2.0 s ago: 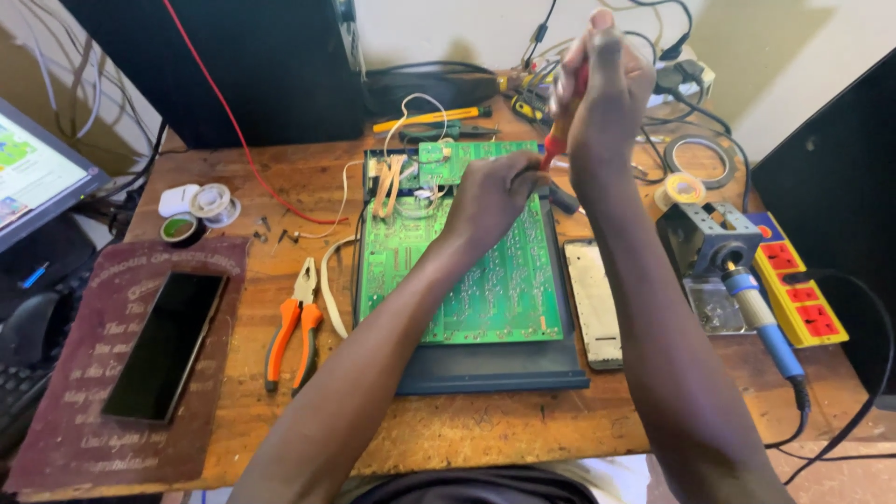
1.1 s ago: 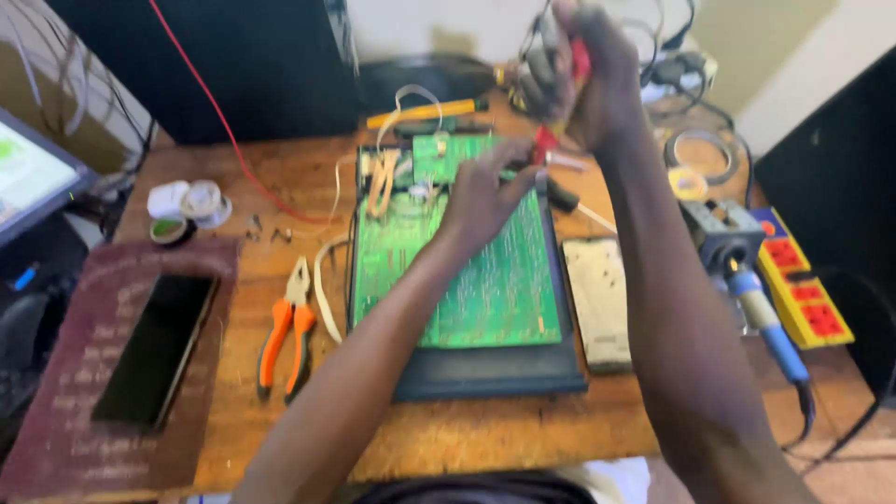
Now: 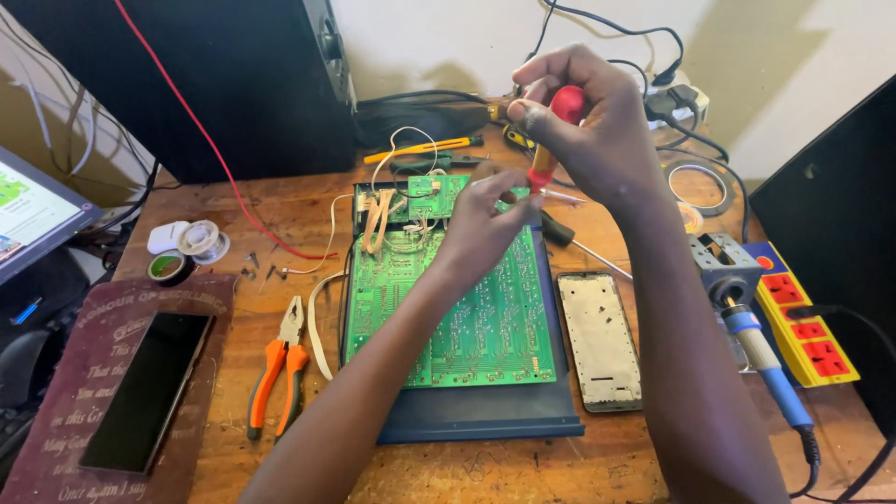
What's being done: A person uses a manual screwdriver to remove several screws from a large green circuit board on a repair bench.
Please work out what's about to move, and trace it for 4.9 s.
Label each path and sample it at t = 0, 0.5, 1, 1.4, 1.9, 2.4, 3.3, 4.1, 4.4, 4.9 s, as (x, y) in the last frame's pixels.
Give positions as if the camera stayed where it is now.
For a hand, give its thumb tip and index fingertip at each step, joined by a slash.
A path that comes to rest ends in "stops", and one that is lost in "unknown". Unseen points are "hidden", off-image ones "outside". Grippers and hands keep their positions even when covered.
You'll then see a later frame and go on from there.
red and yellow screwdriver: (549, 151) (553, 155) (544, 156) (594, 139) (655, 132) (520, 161) (444, 184) (438, 181) (440, 168) (434, 166)
left hand: (541, 194)/(549, 185) (542, 201)/(541, 194) (505, 220)/(538, 196) (513, 229)/(512, 242) (595, 311)/(589, 312) (450, 244)/(463, 235) (438, 229)/(447, 201) (449, 211)/(448, 205) (456, 213)/(453, 203) (463, 207)/(437, 213)
right hand: (513, 107)/(520, 85) (504, 105)/(521, 79) (520, 87)/(514, 79) (587, 46)/(584, 31) (664, 3)/(667, 40) (511, 66)/(512, 57) (412, 116)/(416, 111) (397, 99)/(397, 96) (412, 78)/(391, 76) (387, 96)/(385, 93)

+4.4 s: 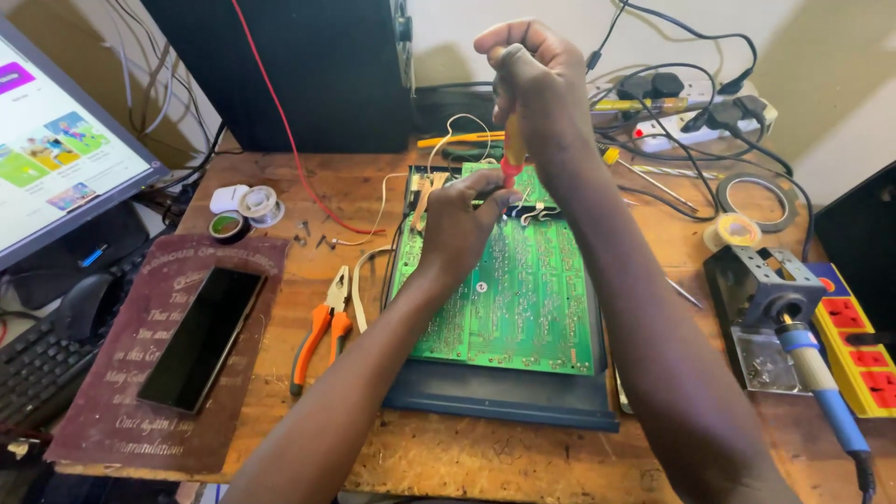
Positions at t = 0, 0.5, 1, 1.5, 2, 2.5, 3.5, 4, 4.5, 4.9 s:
red and yellow screwdriver: (514, 146) (516, 139) (515, 142) (514, 135) (515, 138) (518, 139) (596, 113) (625, 107) (643, 103) (713, 118)
left hand: (518, 195)/(515, 186) (528, 189)/(501, 193) (522, 195)/(503, 185) (538, 190)/(498, 184) (547, 193)/(508, 176) (542, 201)/(514, 177) (497, 217)/(486, 212) (500, 217)/(486, 217) (497, 218)/(490, 213) (645, 315)/(633, 309)
right hand: (500, 53)/(479, 50) (483, 65)/(476, 64) (473, 96)/(482, 82) (476, 94)/(493, 64) (468, 97)/(489, 60) (485, 80)/(491, 70) (579, 23)/(591, 12) (625, 8)/outside outside (710, 11)/outside

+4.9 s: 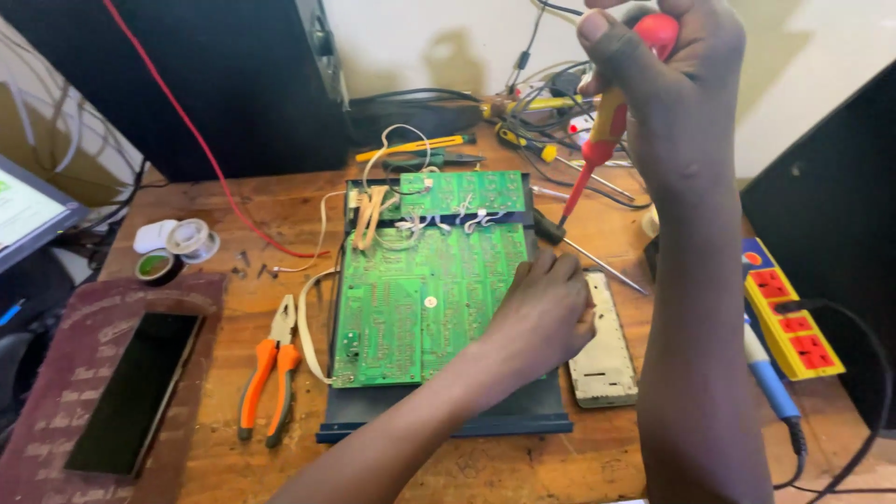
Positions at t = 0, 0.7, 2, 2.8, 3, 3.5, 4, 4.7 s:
red and yellow screwdriver: (609, 123) (494, 231) (455, 249) (454, 263) (472, 257) (464, 257) (454, 258) (504, 226)
left hand: (584, 313)/(574, 308) (450, 286)/(479, 278) (476, 293)/(459, 283) (501, 299)/(474, 257) (464, 285)/(475, 286) (473, 290)/(488, 288) (484, 305)/(451, 287) (459, 312)/(454, 303)
right hand: (589, 20)/(589, 4) (479, 155)/(485, 148) (418, 169)/(425, 210) (421, 249)/(428, 223) (434, 226)/(444, 210) (411, 221)/(425, 182) (406, 228)/(418, 165) (472, 171)/(485, 133)

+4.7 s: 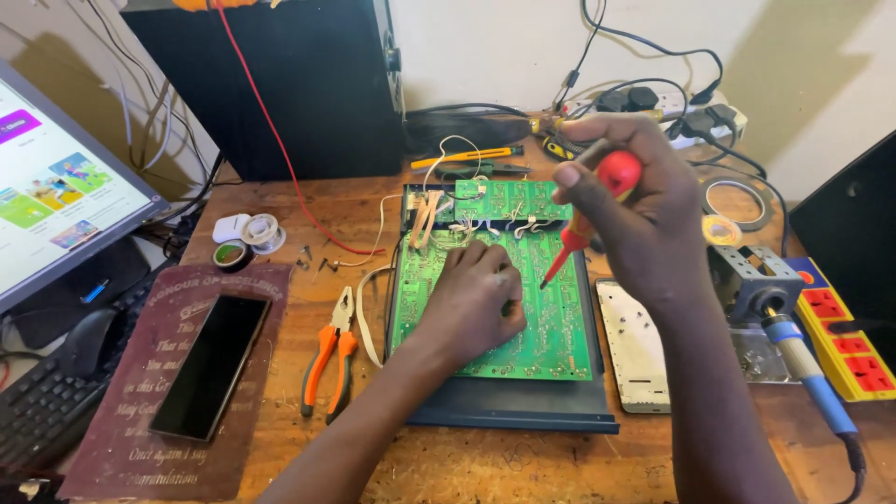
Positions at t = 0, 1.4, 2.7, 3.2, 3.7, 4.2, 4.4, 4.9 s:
red and yellow screwdriver: (585, 220) (622, 280) (501, 325) (515, 334) (490, 393) (500, 392) (496, 375) (493, 375)
left hand: (516, 307)/(511, 299) (535, 322)/(547, 286) (500, 359)/(521, 329) (531, 366)/(529, 355) (522, 373)/(522, 358) (524, 369)/(542, 360) (543, 376)/(542, 329) (541, 377)/(508, 343)
right hand: (562, 170)/(572, 138) (633, 231)/(642, 206) (502, 337)/(505, 331) (538, 315)/(509, 288) (511, 305)/(500, 304) (523, 323)/(506, 294) (492, 326)/(492, 300) (505, 346)/(488, 289)

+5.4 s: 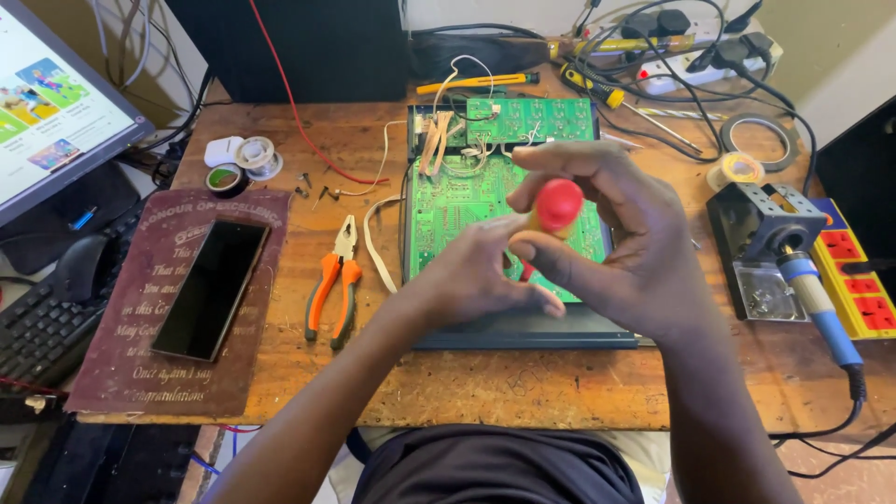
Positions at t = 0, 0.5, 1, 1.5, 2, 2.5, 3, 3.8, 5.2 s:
red and yellow screwdriver: (543, 234) (577, 237) (614, 222) (641, 214) (705, 218) (677, 255) (678, 238) stops
left hand: (566, 313)/(563, 249) (513, 299)/(531, 289) (514, 298)/(511, 293) (540, 296)/(530, 283) (656, 286)/(646, 266) (650, 263)/(639, 250) (628, 209)/(622, 209) (630, 182)/(633, 177) (633, 187)/(627, 181)
right hand: (517, 246)/(523, 160) (541, 207)/(550, 138) (598, 167)/(615, 107) (623, 143)/(644, 91) (674, 155)/(683, 124) (649, 197)/(651, 182) (680, 139)/(675, 131) outside (733, 9)/(741, 13)

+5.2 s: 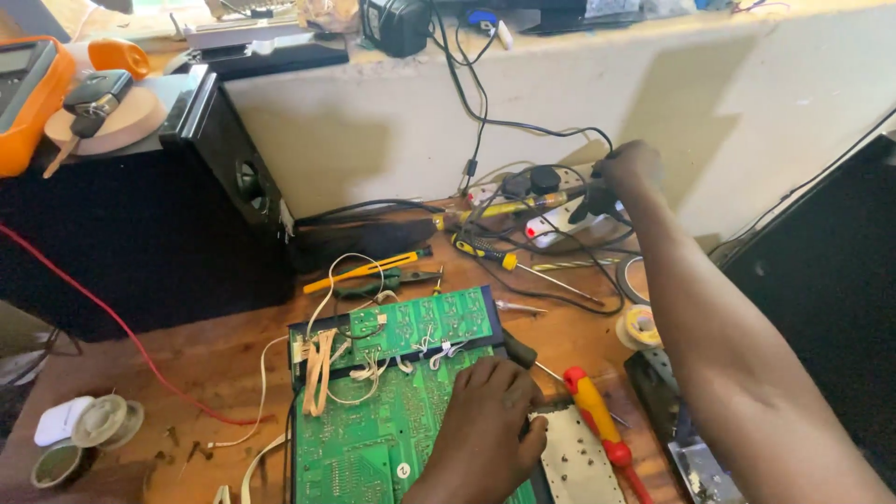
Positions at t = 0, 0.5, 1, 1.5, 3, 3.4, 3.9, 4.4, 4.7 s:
red and yellow screwdriver: (608, 437) (608, 437) (608, 437) (608, 437) (577, 414) (481, 497) outside outside outside
left hand: (539, 422)/(532, 411) (544, 422)/(536, 411) (545, 431)/(538, 417) (534, 461)/(527, 443) outside/(356, 500) outside/(362, 487) outside/(347, 475) outside/(339, 492) outside/(340, 492)
right hand: (595, 171)/(604, 172) (596, 166)/(610, 167) (612, 191)/(613, 187) (575, 234)/(569, 219) (543, 394)/(536, 367) (417, 449)/(389, 397) outside outside outside

